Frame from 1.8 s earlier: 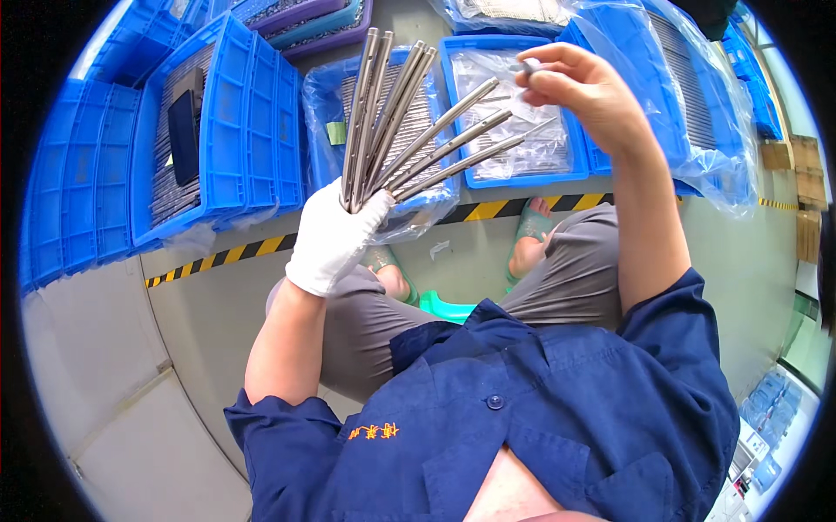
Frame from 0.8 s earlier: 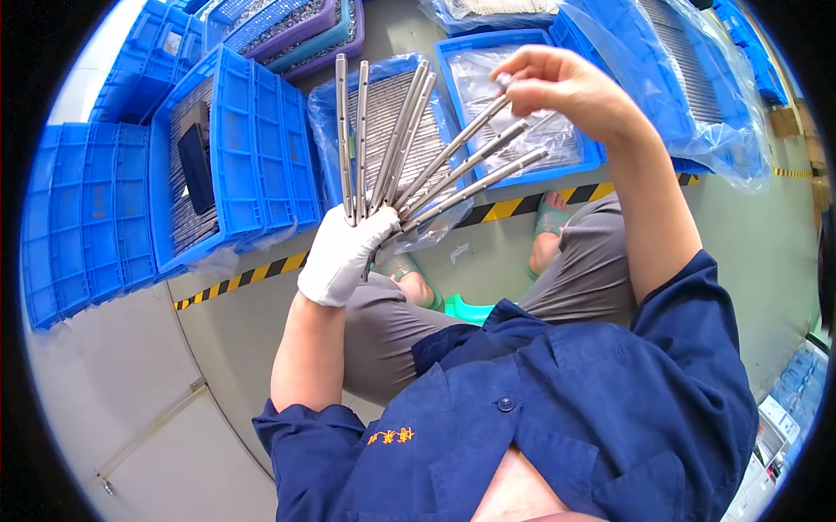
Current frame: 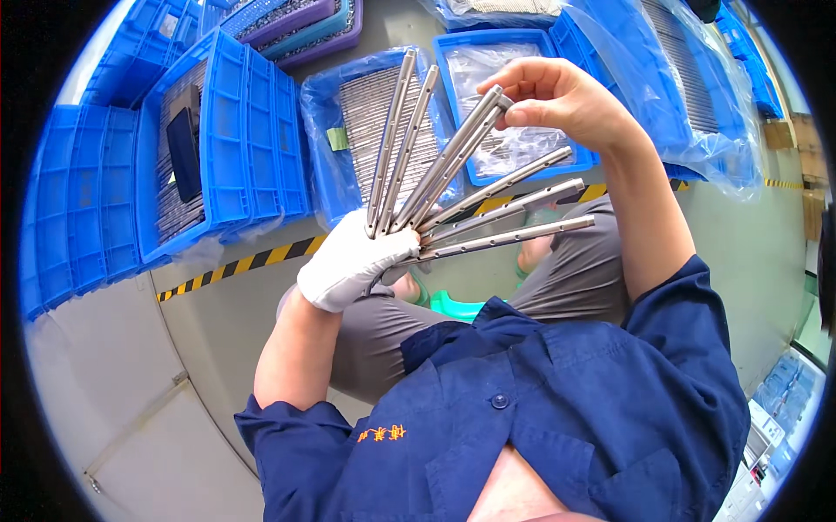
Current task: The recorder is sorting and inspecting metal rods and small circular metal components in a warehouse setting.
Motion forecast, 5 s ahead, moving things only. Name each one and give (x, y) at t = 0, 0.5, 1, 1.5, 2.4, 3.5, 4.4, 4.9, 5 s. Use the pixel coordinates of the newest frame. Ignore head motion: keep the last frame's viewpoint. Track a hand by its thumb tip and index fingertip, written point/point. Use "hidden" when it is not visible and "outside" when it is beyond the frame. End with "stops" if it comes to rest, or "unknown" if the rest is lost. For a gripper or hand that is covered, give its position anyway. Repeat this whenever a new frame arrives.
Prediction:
round metal ring gauge: (503, 102) (522, 95) (537, 83) (515, 101) (509, 111) (576, 48) (560, 56) (551, 61) (549, 62)
bunch of steel rods: (444, 179) (458, 183) (461, 187) (484, 220) (481, 229) (407, 196) hidden hidden hidden
left hand: (423, 237)/(430, 219) (437, 240)/(442, 223) (434, 246)/(439, 235) (457, 276)/(456, 272) (463, 277)/(453, 277) (374, 200)/(382, 188) (401, 192)/(406, 181) (406, 190)/(407, 174) (408, 192)/(409, 175)
right hand: (507, 118)/(485, 91) (531, 116)/(503, 81) (539, 93)/(515, 68) (520, 115)/(493, 91) (518, 132)/(493, 98) (605, 50)/(568, 33) unknown

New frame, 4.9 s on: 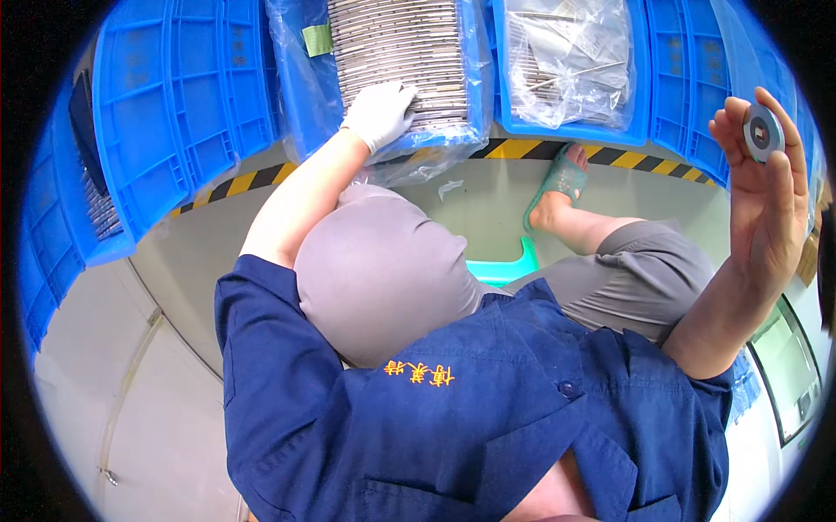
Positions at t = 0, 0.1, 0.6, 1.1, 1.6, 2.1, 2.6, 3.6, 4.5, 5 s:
round metal ring gauge: (762, 133) (761, 135) (755, 137) (751, 139) (755, 148) (741, 168) (747, 293) (780, 265) (783, 270) (779, 281)
left hand: (409, 112)/(413, 92) (412, 115)/(415, 93) (407, 93)/(409, 78) (408, 97)/(409, 87) (333, 91)/(350, 105) (341, 70)/(359, 79) unknown

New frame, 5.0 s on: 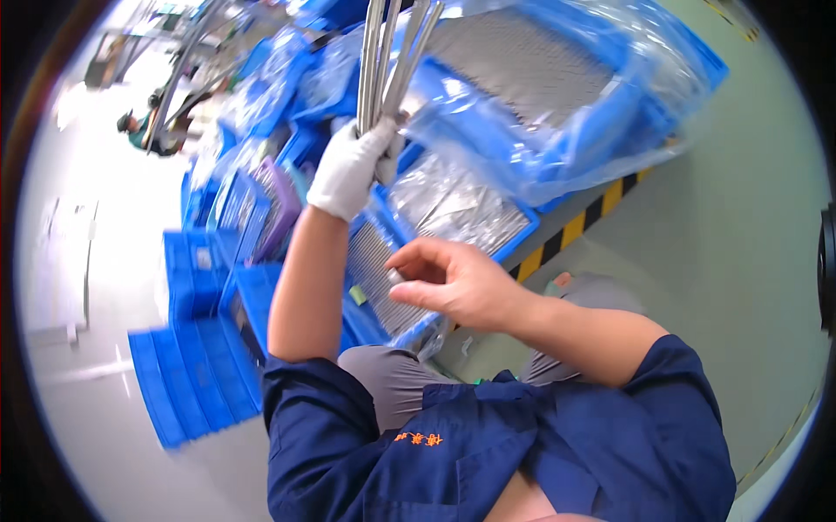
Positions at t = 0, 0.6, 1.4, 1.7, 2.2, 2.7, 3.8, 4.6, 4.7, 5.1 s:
round metal ring gauge: (396, 277) (389, 224) (384, 169) hidden hidden hidden hidden (351, 371) (368, 387) (385, 344)
bunch of steel rods: (385, 78) (303, 330) (326, 335) (319, 342) (320, 336) (323, 331) (351, 356) (395, 407) (404, 417) (389, 398)
left hand: (391, 117)/(405, 122) (321, 354)/(331, 354) (339, 355)/(348, 351) (335, 371)/(353, 365) (328, 374)/(354, 356) (334, 371)/(356, 354) (338, 343)/(358, 330) (432, 440)/(446, 421) (430, 442)/(448, 424) (403, 404)/(416, 402)
right hand: (397, 293)/(390, 270) (325, 317)/(322, 306) (360, 149)/(360, 148) (306, 323)/(308, 326) (322, 255)/(332, 259) (321, 226)/(319, 237) (355, 380)/(342, 383) (322, 377)/(350, 384) (338, 392)/(367, 401) (359, 336)/(365, 343)

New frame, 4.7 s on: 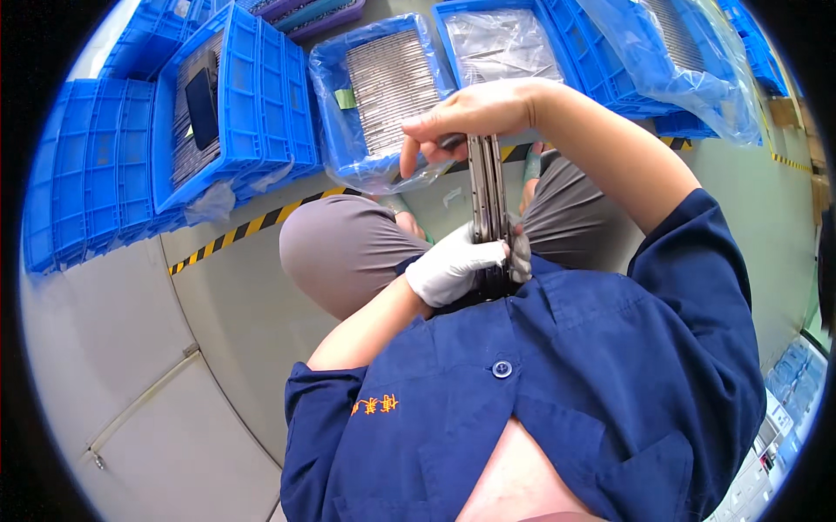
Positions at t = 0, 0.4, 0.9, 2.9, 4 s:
round metal ring gauge: (451, 140) (492, 101) hidden (462, 16) (474, 27)
bunch of steel rods: (489, 202) (453, 176) (444, 80) (389, 62) (402, 73)
left hand: (520, 249)/(524, 237) (487, 184)/(493, 193) (457, 136)/(483, 140) (387, 103)/(387, 114) (395, 118)/(396, 122)
right hand: (402, 127)/(412, 171) (468, 73)/(444, 95) (424, 41)/(422, 69) (472, 23)/(446, 3) (483, 33)/(464, 12)

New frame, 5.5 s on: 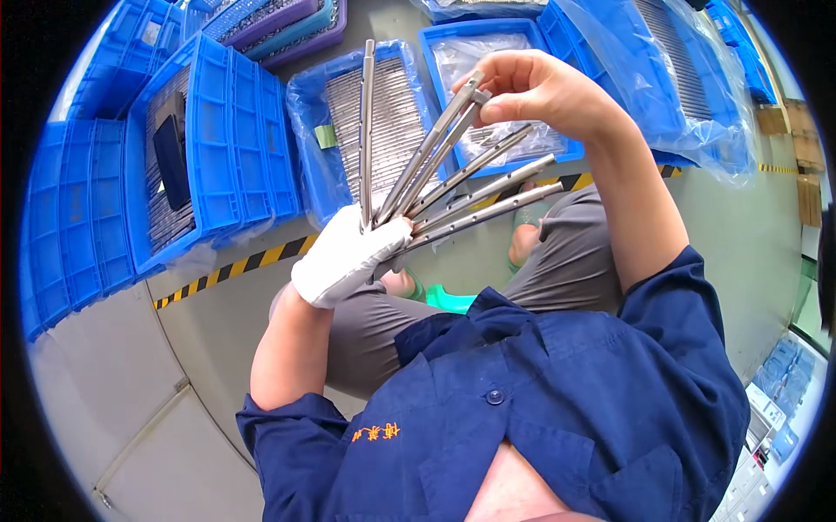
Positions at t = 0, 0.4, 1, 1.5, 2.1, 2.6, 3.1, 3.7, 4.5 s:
round metal ring gauge: (481, 97) (495, 70) (493, 102) (497, 89) (490, 110) hidden hidden (479, 108) (480, 51)
bunch of steel rods: (425, 176) (425, 173) (441, 187) (468, 225) (468, 222) (398, 186) (483, 100) (398, 121) (382, 124)
left hand: (411, 228)/(411, 228) (415, 226)/(414, 226) (424, 240)/(417, 249) (443, 270)/(449, 249) (450, 271)/(454, 240) (428, 198)/(436, 206) (347, 137)/(393, 132) (418, 175)/(421, 200) (386, 178)/(389, 198)
right hand: (483, 116)/(471, 97) (508, 88)/(470, 61) (505, 107)/(475, 78) (516, 112)/(473, 82) (507, 120)/(477, 91) (441, 161)/(416, 133) (441, 97)/(447, 99) (458, 70)/(437, 87) (490, 47)/(453, 31)

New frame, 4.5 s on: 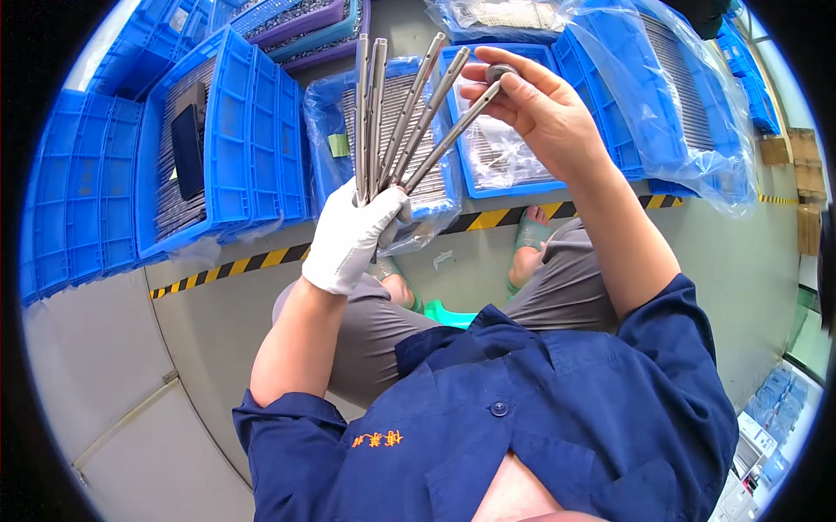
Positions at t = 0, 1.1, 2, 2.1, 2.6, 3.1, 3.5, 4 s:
round metal ring gauge: (502, 76) (512, 113) (512, 102) (508, 103) (509, 103) (511, 107) (510, 114) (526, 111)
bunch of steel rods: (402, 137) (411, 152) (429, 164) (429, 164) (420, 167) (450, 197) (450, 201) (461, 200)
left hand: (402, 189)/(403, 209) (404, 200)/(394, 215) (413, 214)/(408, 209) (413, 215)/(408, 210) (405, 212)/(404, 204) (427, 239)/(428, 237) (429, 243)/(427, 252) (442, 244)/(432, 260)
right hand: (511, 73)/(478, 55) (516, 138)/(495, 95) (510, 119)/(497, 94) (510, 118)/(495, 93) (510, 119)/(496, 97) (520, 111)/(487, 93) (515, 119)/(493, 98) (532, 131)/(503, 101)

